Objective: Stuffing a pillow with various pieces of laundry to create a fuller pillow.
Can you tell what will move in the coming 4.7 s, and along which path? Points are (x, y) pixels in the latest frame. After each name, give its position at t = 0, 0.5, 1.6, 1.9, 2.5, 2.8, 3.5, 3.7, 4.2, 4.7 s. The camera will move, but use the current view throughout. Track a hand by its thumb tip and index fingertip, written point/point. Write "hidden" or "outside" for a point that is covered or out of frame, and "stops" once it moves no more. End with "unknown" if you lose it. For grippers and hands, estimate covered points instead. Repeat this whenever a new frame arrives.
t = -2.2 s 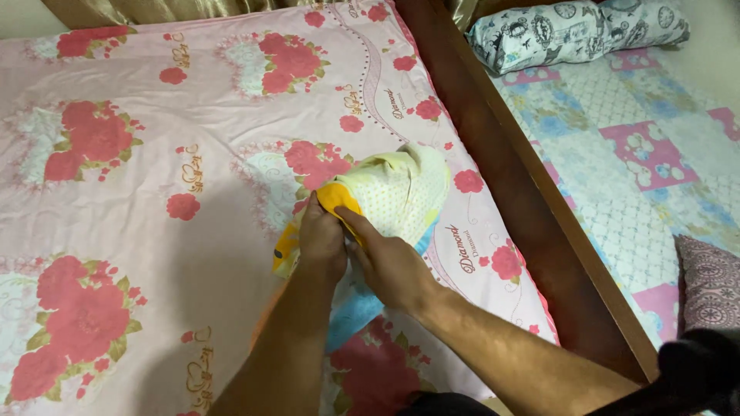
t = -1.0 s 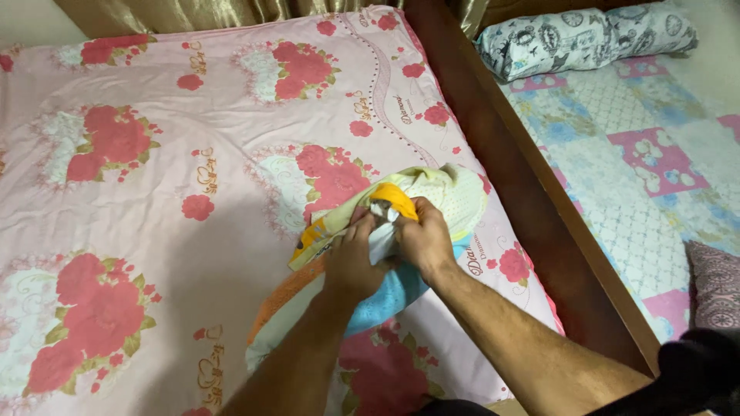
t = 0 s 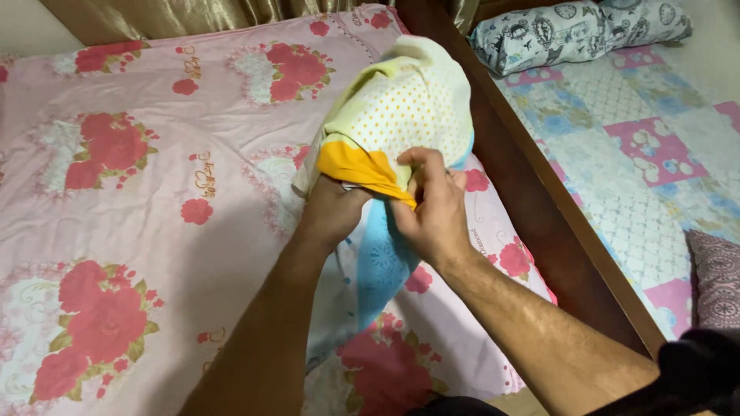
blue, orange and white patterned pillow: (368, 263) (370, 281) (358, 275) (368, 283) (393, 275) (389, 285) (384, 293) (380, 296) (387, 301) (385, 301)
yellow floral dotted pillowcase: (393, 121) (368, 161) (370, 165) (372, 167) (347, 196) (300, 210) (341, 203) (338, 207) (326, 219) (306, 207)
left hand: (379, 183)/(378, 157) (374, 212)/(366, 182) (316, 177)/(334, 168) (290, 199)/(317, 184) (288, 203)/(274, 188) (378, 208)/(373, 182) (337, 216)/(337, 218) (334, 221)/(332, 219) (378, 269)/(379, 277) (361, 275)/(333, 229)
right hand: (398, 196)/(403, 161) (377, 183)/(371, 154) (442, 174)/(450, 162) (463, 160)/(428, 166) (391, 202)/(390, 200) (364, 223)/(364, 210) (335, 245)/(342, 226) (334, 252)/(344, 224) (355, 224)/(366, 213) (338, 223)/(346, 210)

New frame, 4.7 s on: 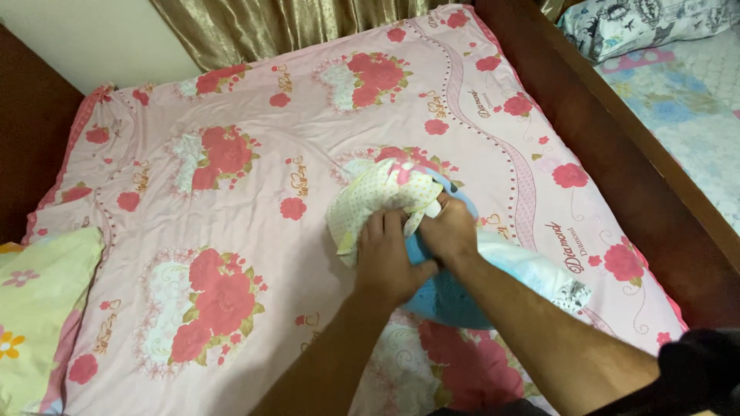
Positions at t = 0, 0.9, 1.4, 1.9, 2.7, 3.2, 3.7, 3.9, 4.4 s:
blue, orange and white patterned pillow: (457, 289) (446, 313) (456, 318) (452, 317) (450, 317) (445, 319) (435, 319) (434, 318) (429, 318)
yellow floral dotted pillowcase: (382, 196) (423, 189) (460, 141) (428, 183) (425, 200) (416, 210) (399, 207) (386, 207) (388, 211)
left hand: (434, 262)/(407, 216) (416, 255)/(420, 216) (431, 267)/(444, 232) (423, 268)/(433, 237) (419, 264)/(427, 236) (409, 269)/(409, 244) (407, 261)/(397, 232) (394, 262)/(397, 247) (400, 266)/(401, 254)
right hand: (411, 212)/(418, 202) (490, 157)/(465, 171) (367, 230)/(370, 221) (455, 146)/(439, 138) (474, 206)/(471, 220) (457, 231)/(457, 249) (439, 218)/(431, 220) (423, 229)/(428, 237) (412, 240)/(409, 246)

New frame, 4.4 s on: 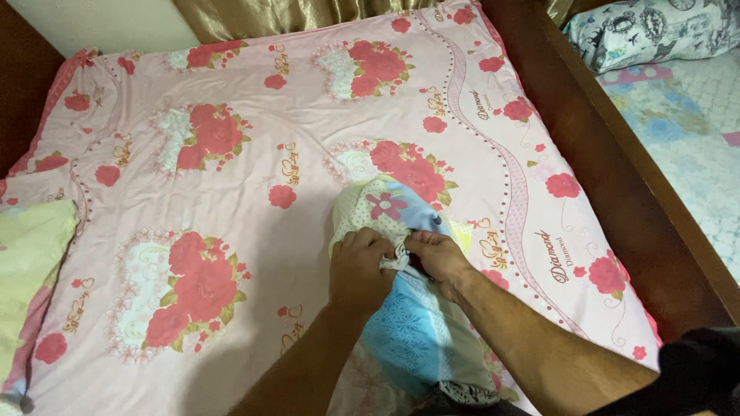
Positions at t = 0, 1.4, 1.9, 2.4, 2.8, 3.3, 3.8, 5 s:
blue, orange and white patterned pillow: (416, 321) (404, 308) (394, 293) (413, 308) (417, 278) (406, 291) (416, 294) (395, 275)
yellow floral dotted pillowcase: (382, 210) (380, 183) (375, 160) (380, 175) (389, 149) (420, 148) (430, 160) (339, 152)
left hand: (390, 268)/(392, 256) (392, 230)/(392, 231) (364, 221)/(350, 211) (412, 232)/(407, 230) (364, 227)/(345, 208) (335, 195)/(300, 149) (371, 187)/(370, 194) (361, 174)/(363, 185)
right hand: (404, 241)/(401, 247) (398, 243)/(397, 239) (390, 202)/(387, 176) (413, 205)/(410, 185) (431, 180)/(422, 170) (462, 196)/(434, 195) (472, 221)/(455, 218) (402, 244)/(413, 188)

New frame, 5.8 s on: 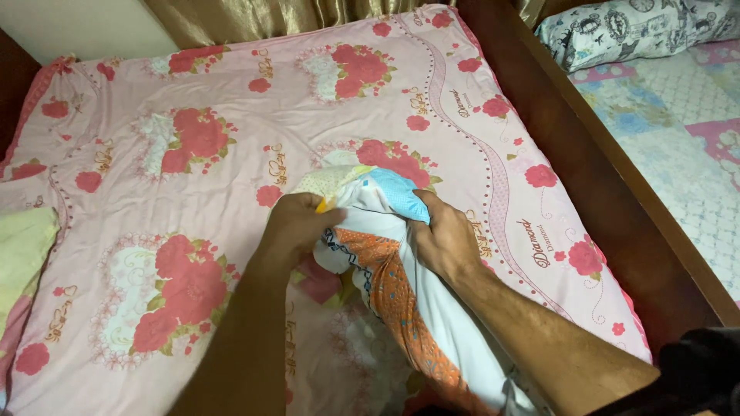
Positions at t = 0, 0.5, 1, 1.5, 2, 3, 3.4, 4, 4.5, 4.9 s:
blue, orange and white patterned pillow: (410, 283) (424, 285) (444, 300) (444, 286) (457, 297) (456, 286) (429, 268) (439, 289) (435, 301) (409, 331)
yellow floral dotted pillowcase: (324, 185) (318, 196) (372, 167) (388, 147) (385, 179) (380, 173) (395, 133) (402, 149) (377, 174) (345, 200)
left hand: (342, 204)/(329, 218) (345, 189)/(343, 199) (442, 208)/(437, 193) (375, 203)/(365, 197) (445, 212)/(429, 215) (425, 241)/(414, 240) (360, 216)/(351, 200) (368, 200)/(368, 186) (352, 200)/(346, 202) (371, 206)/(367, 211)
right hand: (417, 217)/(412, 193) (421, 215)/(415, 193) (437, 198)/(442, 173) (441, 189)/(434, 167) (455, 195)/(451, 177) (438, 182)/(433, 153) (463, 159)/(447, 163) (474, 191)/(441, 204) (457, 209)/(470, 201) (369, 285)/(418, 246)

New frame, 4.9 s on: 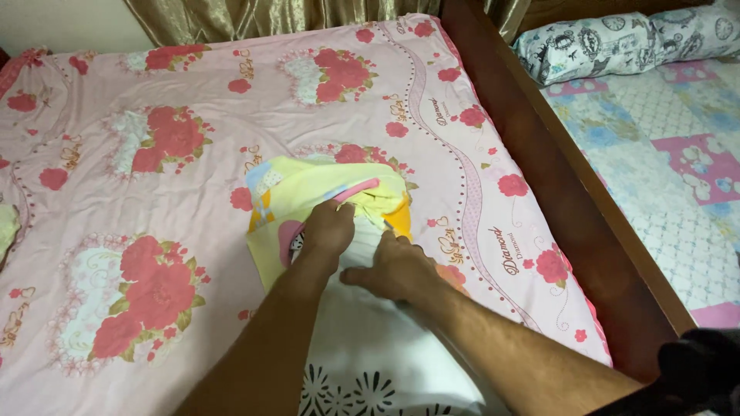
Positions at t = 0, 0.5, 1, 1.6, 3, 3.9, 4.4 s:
blue, orange and white patterned pillow: (382, 329) (374, 326) (377, 321) (391, 306) (393, 315) (423, 320) (422, 320)
yellow floral dotted pillowcase: (324, 199) (355, 202) (353, 191) (375, 166) (371, 195) (360, 177) (373, 171)
left hand: (349, 206)/(346, 211) (338, 222)/(329, 225) (349, 228)/(328, 223) (327, 205)/(319, 202) (334, 219)/(334, 208) (403, 220)/(397, 199) (396, 224)/(384, 223)
right hand: (342, 282)/(394, 246) (378, 256)/(383, 248) (405, 247)/(402, 241) (446, 237)/(436, 233) (444, 272)/(424, 277) (408, 184)/(412, 169) (457, 152)/(449, 155)

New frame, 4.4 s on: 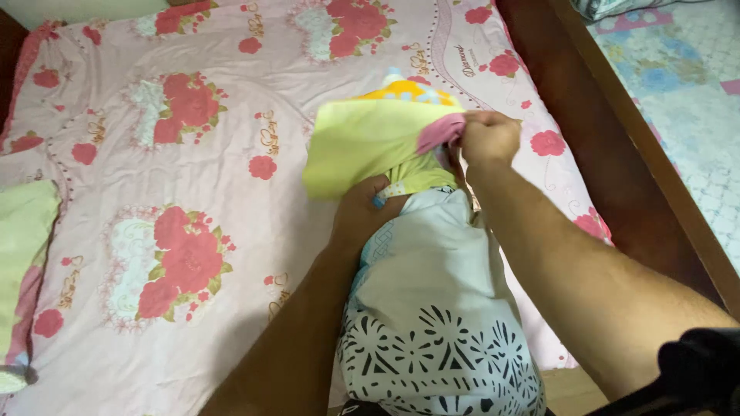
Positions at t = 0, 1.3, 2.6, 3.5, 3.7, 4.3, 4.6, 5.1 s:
blue, orange and white patterned pillow: (434, 300) (430, 303) (439, 302) (443, 263) (439, 263) (449, 273) (447, 274) (458, 276)
yellow floral dotted pillowcase: (379, 139) (363, 156) (391, 146) (457, 106) (458, 105) (466, 122) (470, 121) (474, 118)
left hand: (405, 198)/(392, 197) (385, 173)/(377, 183) (443, 188)/(444, 197) (372, 141)/(363, 113) (358, 131)/(359, 127) (366, 175)/(364, 169) (366, 146)/(367, 144) (361, 134)/(368, 138)
right hand: (475, 111)/(467, 115) (382, 257)/(429, 219) (426, 219)/(432, 205) (493, 187)/(489, 192) (495, 190)/(493, 194) (509, 194)/(493, 195) (517, 198)/(505, 198) (535, 210)/(530, 206)

